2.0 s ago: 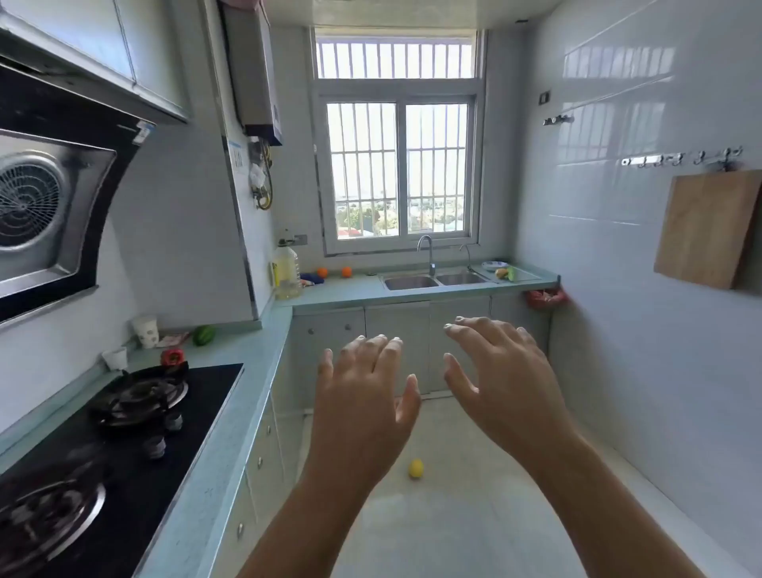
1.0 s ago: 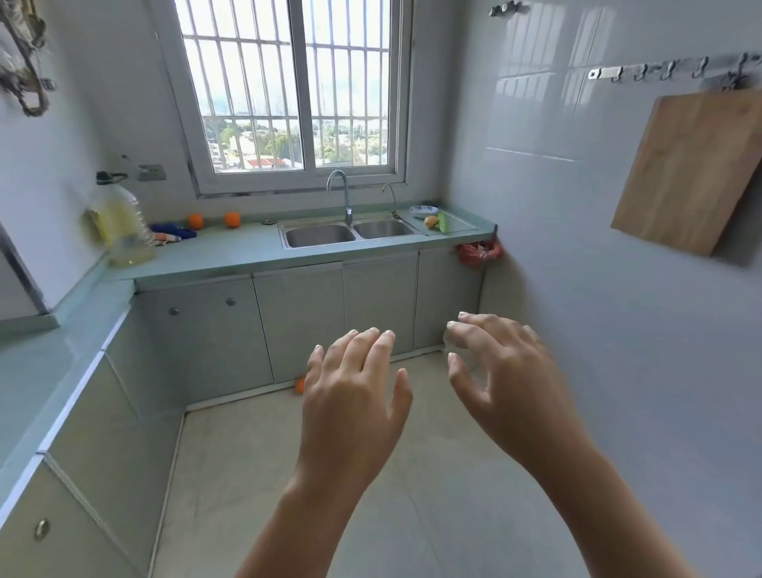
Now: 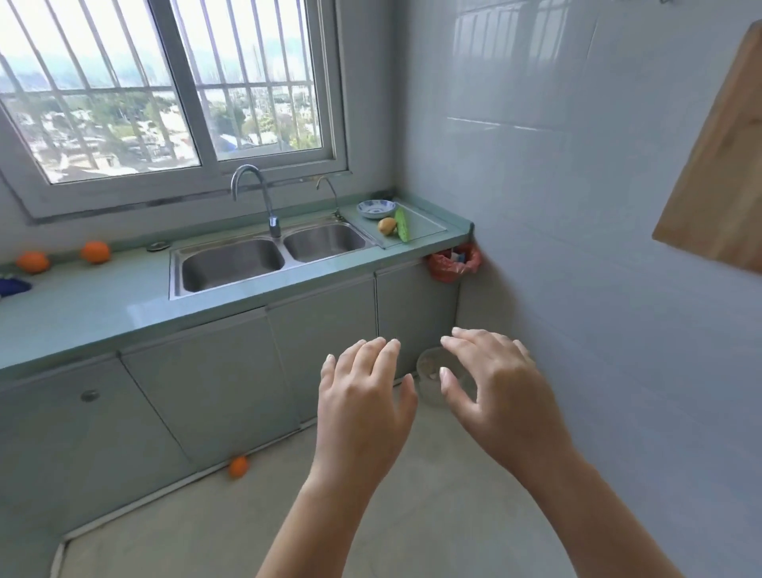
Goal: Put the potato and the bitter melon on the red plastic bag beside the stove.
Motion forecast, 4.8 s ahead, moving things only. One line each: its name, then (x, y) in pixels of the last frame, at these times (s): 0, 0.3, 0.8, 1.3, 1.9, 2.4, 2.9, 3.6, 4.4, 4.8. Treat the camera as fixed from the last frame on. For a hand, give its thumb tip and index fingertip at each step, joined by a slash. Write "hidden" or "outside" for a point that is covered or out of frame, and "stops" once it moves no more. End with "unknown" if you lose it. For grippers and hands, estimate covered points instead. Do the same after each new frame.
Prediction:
yellow potato: (387, 225) (387, 225) (387, 225) (387, 225) (387, 225) (387, 225) (388, 225) (387, 223) (357, 210) (328, 232)
green bitter melon: (402, 224) (402, 224) (402, 224) (402, 224) (402, 224) (402, 224) (401, 223) (401, 225) (375, 198) (345, 210)
left hand: (405, 377)/(392, 350) (424, 308)/(412, 295) (412, 244)/(406, 239) (378, 213)/(375, 211) (379, 203)/(377, 201) (387, 215)/(384, 213) (391, 225)/(386, 219) (392, 223)/(384, 216) (364, 212)/(351, 201) (338, 231)/(318, 222)
right hand: (446, 366)/(444, 344) (461, 300)/(458, 291) (432, 236)/(434, 235) (394, 201)/(396, 203) (396, 201)/(398, 198) (401, 214)/(404, 209) (397, 221)/(402, 214) (396, 224)/(402, 214) (372, 200)/(374, 186) (342, 213)/(339, 197)

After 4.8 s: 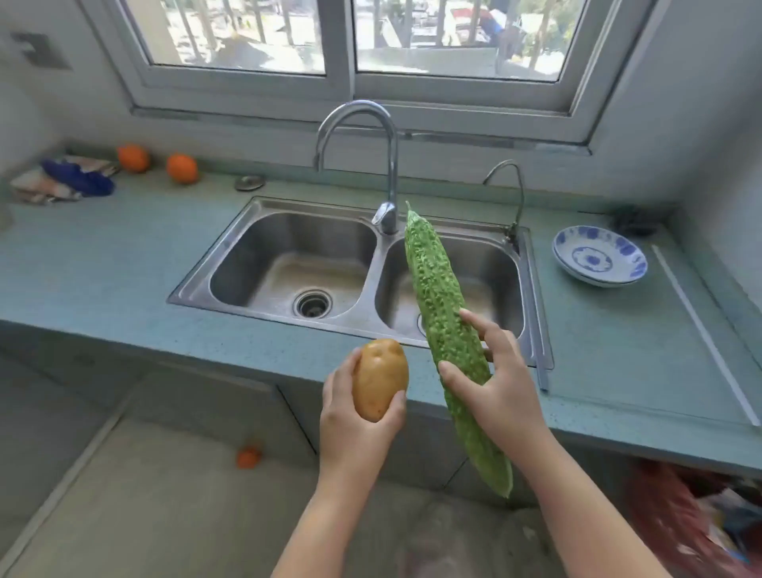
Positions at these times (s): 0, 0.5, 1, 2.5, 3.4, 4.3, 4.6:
yellow potato: (380, 379) (96, 546) outside hidden hidden hidden hidden
green bitter melon: (454, 350) (151, 460) outside hidden hidden hidden hidden
left hand: (404, 393)/(367, 345) (142, 540)/(54, 518) outside unknown
right hand: (435, 362)/(454, 309) (151, 490)/(116, 427) outside unknown

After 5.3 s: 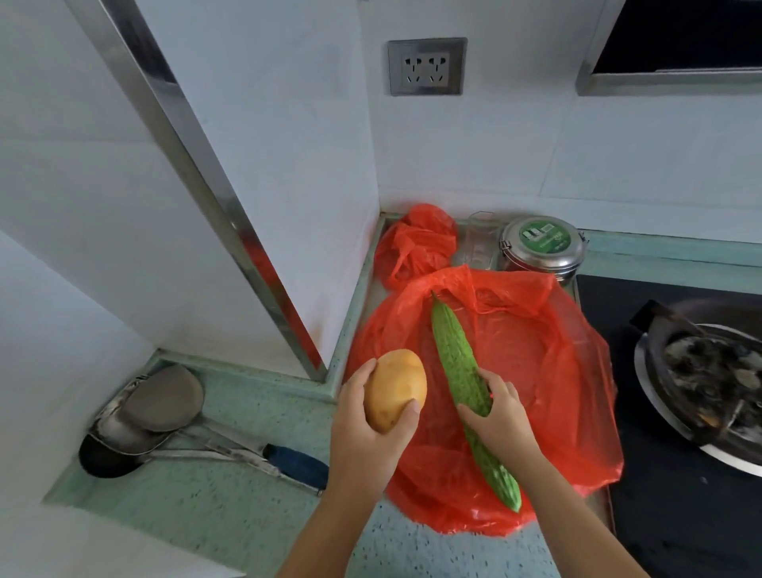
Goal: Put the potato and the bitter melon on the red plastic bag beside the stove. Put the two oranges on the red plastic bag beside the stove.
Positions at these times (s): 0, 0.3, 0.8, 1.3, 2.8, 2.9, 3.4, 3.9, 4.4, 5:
yellow potato: (395, 390) (413, 393) (453, 380) (513, 335) (521, 334) (521, 334) (521, 334) hidden hidden hidden
left hand: (420, 405)/(381, 353) (438, 407)/(401, 356) (475, 397)/(445, 348) (530, 349)/(507, 308) (665, 444)/(664, 404) (713, 497)/(716, 450) outside unknown
right hand: (456, 403)/(476, 364) (459, 407)/(479, 369) (520, 406)/(537, 368) (562, 381)/(576, 355) (712, 504)/(752, 474) outside unknown

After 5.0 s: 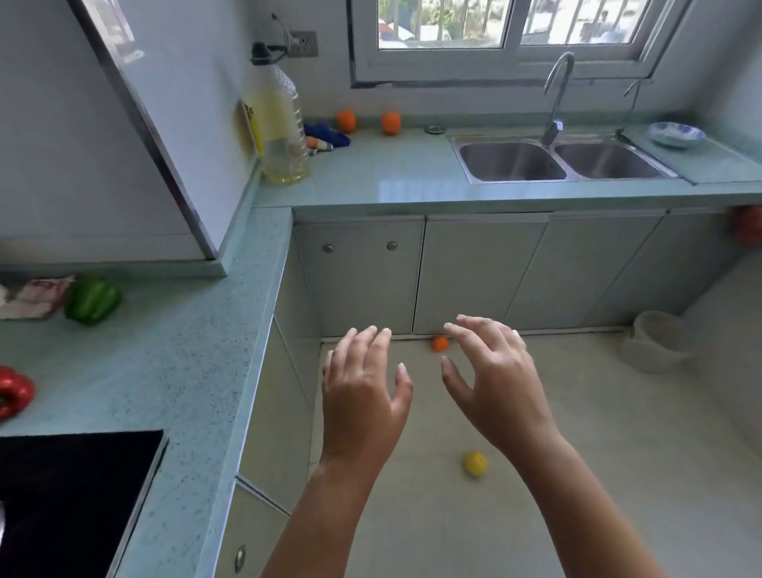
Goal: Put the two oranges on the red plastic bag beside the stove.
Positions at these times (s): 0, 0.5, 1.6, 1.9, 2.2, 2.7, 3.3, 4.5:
left hand: (397, 363)/(385, 333) (400, 246)/(391, 233) (384, 132)/(378, 129) (370, 115)/(366, 115) (364, 109)/(361, 109) (360, 107)/(356, 109) (359, 124)/(353, 117) (363, 116)/(353, 107)
right hand: (448, 355)/(449, 330) (431, 236)/(433, 228) (403, 128)/(406, 122) (388, 112)/(391, 106) (384, 106)/(387, 102) (380, 105)/(384, 102) (385, 119)/(390, 112) (383, 117)/(389, 104)

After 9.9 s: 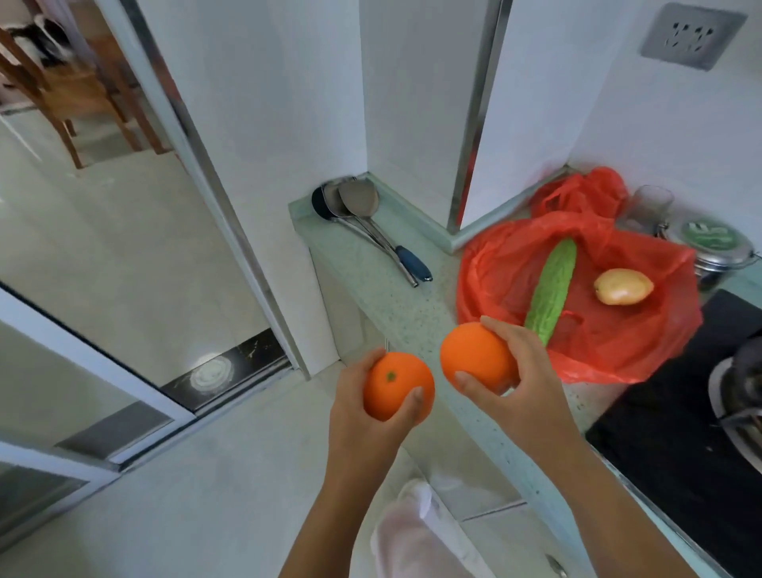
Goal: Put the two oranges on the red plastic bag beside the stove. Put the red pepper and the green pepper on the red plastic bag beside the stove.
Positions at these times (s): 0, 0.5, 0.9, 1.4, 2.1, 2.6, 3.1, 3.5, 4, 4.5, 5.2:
orange: (398, 387) (489, 256) (531, 262) (532, 259) (530, 263) (524, 265) (524, 265) (524, 265) (524, 265) hidden hidden
orange: (479, 358) (556, 265) (609, 292) (600, 298) (600, 288) (598, 290) (598, 290) (598, 290) (598, 290) hidden hidden
left hand: (422, 394)/(390, 350) (508, 260)/(495, 228) (544, 269)/(544, 236) (551, 261)/(539, 242) (545, 271)/(543, 239) (568, 258)/(563, 243) (577, 266)/(587, 256) (552, 351)/(577, 347) outside unknown
right hand: (456, 376)/(478, 317) (534, 268)/(568, 232) (589, 283)/(628, 264) (583, 287)/(620, 274) (584, 279)/(625, 269) (598, 290)/(624, 275) (599, 282)/(624, 286) (570, 387)/(614, 395) outside unknown

